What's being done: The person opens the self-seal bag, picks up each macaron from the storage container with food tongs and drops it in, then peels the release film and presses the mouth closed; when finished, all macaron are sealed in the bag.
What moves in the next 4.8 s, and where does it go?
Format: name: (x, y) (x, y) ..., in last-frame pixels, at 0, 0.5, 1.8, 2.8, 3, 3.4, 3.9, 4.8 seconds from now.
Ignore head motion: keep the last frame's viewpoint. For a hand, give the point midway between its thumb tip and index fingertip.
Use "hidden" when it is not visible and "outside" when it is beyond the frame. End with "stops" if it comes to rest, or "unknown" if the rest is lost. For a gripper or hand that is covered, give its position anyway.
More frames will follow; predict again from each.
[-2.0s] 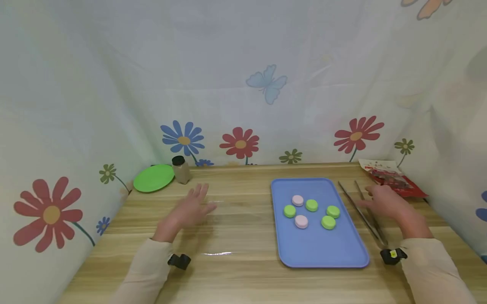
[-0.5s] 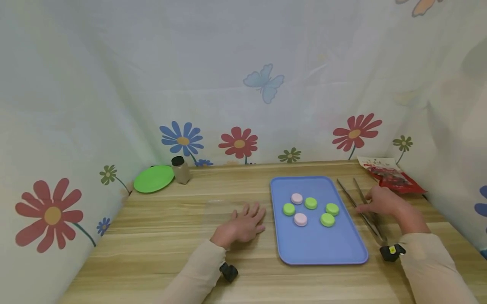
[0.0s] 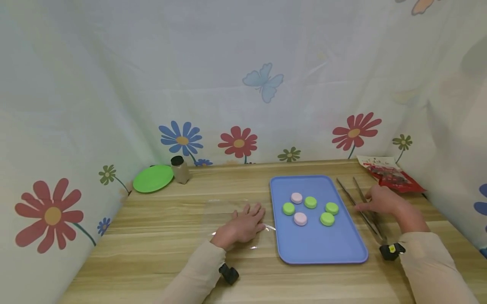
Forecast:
metal food tongs: (364, 210) (364, 210) (364, 210) (364, 210) (367, 210) (369, 208) (371, 206) (354, 199)
left hand: (260, 215) (259, 213) (262, 215) (259, 204) stops
right hand: (352, 208) (353, 207) (353, 207) (356, 211) (361, 211) (364, 211) (366, 211) (354, 202)

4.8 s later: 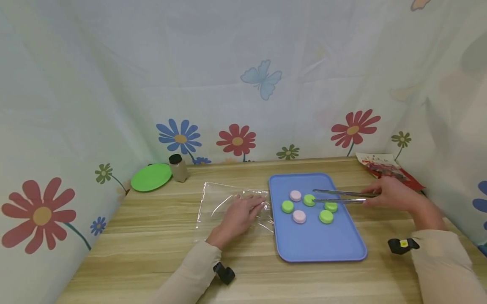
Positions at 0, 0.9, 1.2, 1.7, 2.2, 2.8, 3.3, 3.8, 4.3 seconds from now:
metal food tongs: (353, 197) (353, 188) (348, 187) (339, 194) (337, 196) (335, 193) (315, 200) (288, 207) (273, 207)
pink macaron: (295, 196) (295, 196) (295, 196) (295, 196) (295, 196) (295, 194) (273, 200) (252, 203) (231, 206)
right hand: (353, 199) (359, 192) (355, 193) (345, 197) (341, 198) (340, 196) (321, 201) (296, 210) (282, 209)

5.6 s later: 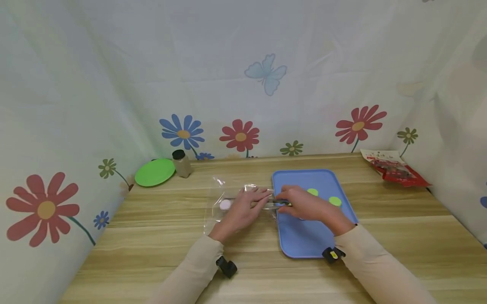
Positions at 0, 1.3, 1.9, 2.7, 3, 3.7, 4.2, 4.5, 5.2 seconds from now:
metal food tongs: (266, 203) (276, 204) (333, 192) (352, 193) (352, 193) (319, 196) (289, 201) (279, 202) (268, 200)
green macaron: (312, 193) (312, 193) (312, 193) (312, 193) (312, 194) (277, 197) (260, 197) (250, 197) (229, 197)
right hand: (271, 206) (286, 206) (342, 195) (362, 196) (361, 196) (329, 198) (300, 203) (290, 205) (275, 202)

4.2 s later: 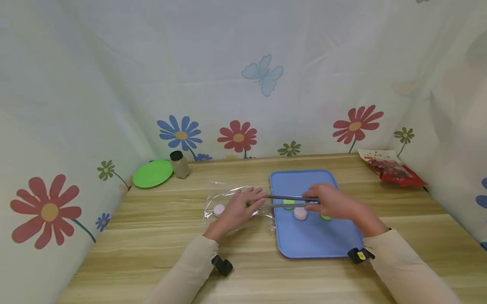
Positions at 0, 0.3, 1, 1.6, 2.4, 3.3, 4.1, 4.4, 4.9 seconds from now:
metal food tongs: (287, 201) (277, 202) (266, 200) (265, 200) (262, 197) (297, 196) (334, 197) (342, 202) (341, 206)
green macaron: (258, 198) (249, 198) (227, 197) stops
right hand: (298, 204) (288, 205) (273, 202) (273, 202) (268, 198) (304, 199) (340, 197) (350, 202) (349, 203)

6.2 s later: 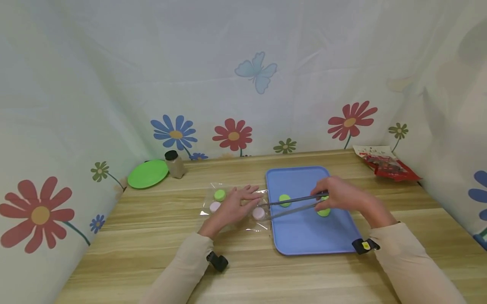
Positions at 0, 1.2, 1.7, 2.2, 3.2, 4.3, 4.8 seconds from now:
metal food tongs: (296, 205) (275, 198) (267, 196) (267, 195) (269, 193) (268, 194) (311, 197)
pink macaron: (259, 214) hidden (230, 192) stops
right hand: (306, 203) (284, 199) (274, 198) (274, 198) (276, 196) (274, 197) (319, 199)

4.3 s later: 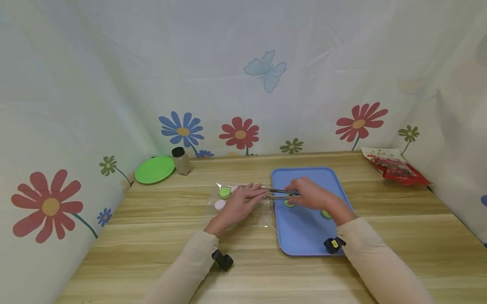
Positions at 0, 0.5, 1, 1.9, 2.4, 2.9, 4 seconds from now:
metal food tongs: (274, 194) (317, 198) (329, 202) (332, 201) (312, 198) (289, 204) (264, 208)
green macaron: (289, 203) (289, 203) (289, 203) (290, 200) (270, 198) hidden hidden
right hand: (280, 196) (326, 200) (338, 205) (342, 204) (321, 200) (296, 203) (270, 206)

